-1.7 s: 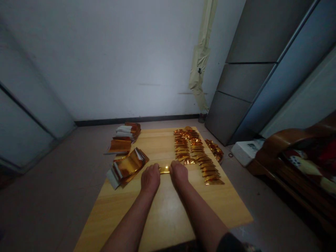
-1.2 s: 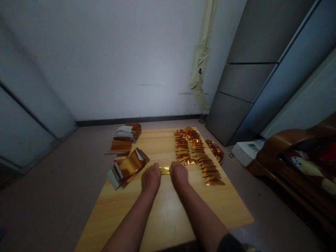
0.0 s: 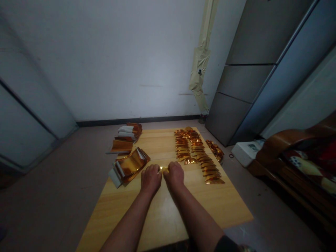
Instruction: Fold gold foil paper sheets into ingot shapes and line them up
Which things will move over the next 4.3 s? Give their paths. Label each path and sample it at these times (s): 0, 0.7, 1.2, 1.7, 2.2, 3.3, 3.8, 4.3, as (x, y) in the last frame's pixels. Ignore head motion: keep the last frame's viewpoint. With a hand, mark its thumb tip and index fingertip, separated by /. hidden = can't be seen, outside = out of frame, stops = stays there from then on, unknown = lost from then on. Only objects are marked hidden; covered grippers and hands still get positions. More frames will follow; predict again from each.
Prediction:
right hand: (168, 170)/(169, 170) (178, 174)/(174, 172) (172, 172)/(171, 168) (174, 172)/(170, 170) (171, 173)/(170, 172) (174, 168)/(175, 171) stops

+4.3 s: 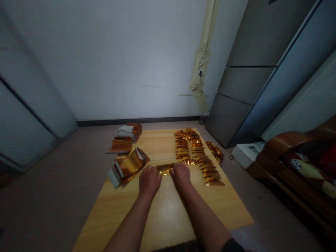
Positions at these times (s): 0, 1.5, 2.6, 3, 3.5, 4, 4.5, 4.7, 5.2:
left hand: (157, 172)/(156, 174) (158, 173)/(160, 173) (156, 174)/(160, 174) (157, 173)/(161, 173) (160, 174)/(161, 174) (162, 174)/(161, 171) (162, 174)/(163, 170) (162, 175)/(163, 169) (158, 176)/(162, 172)
right hand: (172, 170)/(173, 168) (168, 170)/(166, 171) (161, 171)/(167, 168) (176, 172)/(173, 172) (170, 175)/(168, 171) (170, 175)/(169, 170) (169, 175)/(168, 174) (168, 174)/(169, 171) (172, 174)/(168, 175)

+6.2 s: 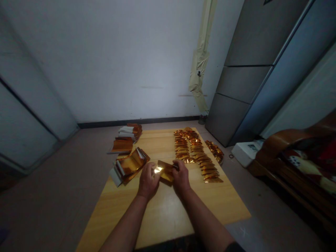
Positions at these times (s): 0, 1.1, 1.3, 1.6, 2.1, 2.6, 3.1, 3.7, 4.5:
gold foil paper sheet with white back: (165, 173) (167, 181) (169, 182) (169, 181) (170, 177) stops
left hand: (157, 172)/(157, 165) (158, 175)/(163, 169) (156, 173)/(162, 169) (156, 179)/(163, 171) (160, 175)/(162, 174) stops
right hand: (174, 169)/(172, 163) (174, 189)/(168, 184) (178, 191)/(169, 186) (180, 188)/(172, 181) (179, 184)/(173, 180) (179, 180)/(175, 181) (179, 180)/(174, 176) (178, 179)/(175, 178) (177, 182)/(172, 178)

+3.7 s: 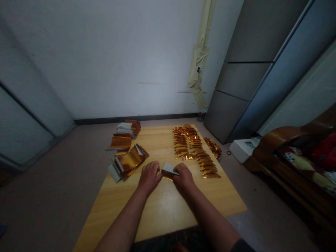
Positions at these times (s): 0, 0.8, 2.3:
left hand: (161, 172)/(160, 170) (160, 173)/(162, 169) (168, 181)/(168, 181)

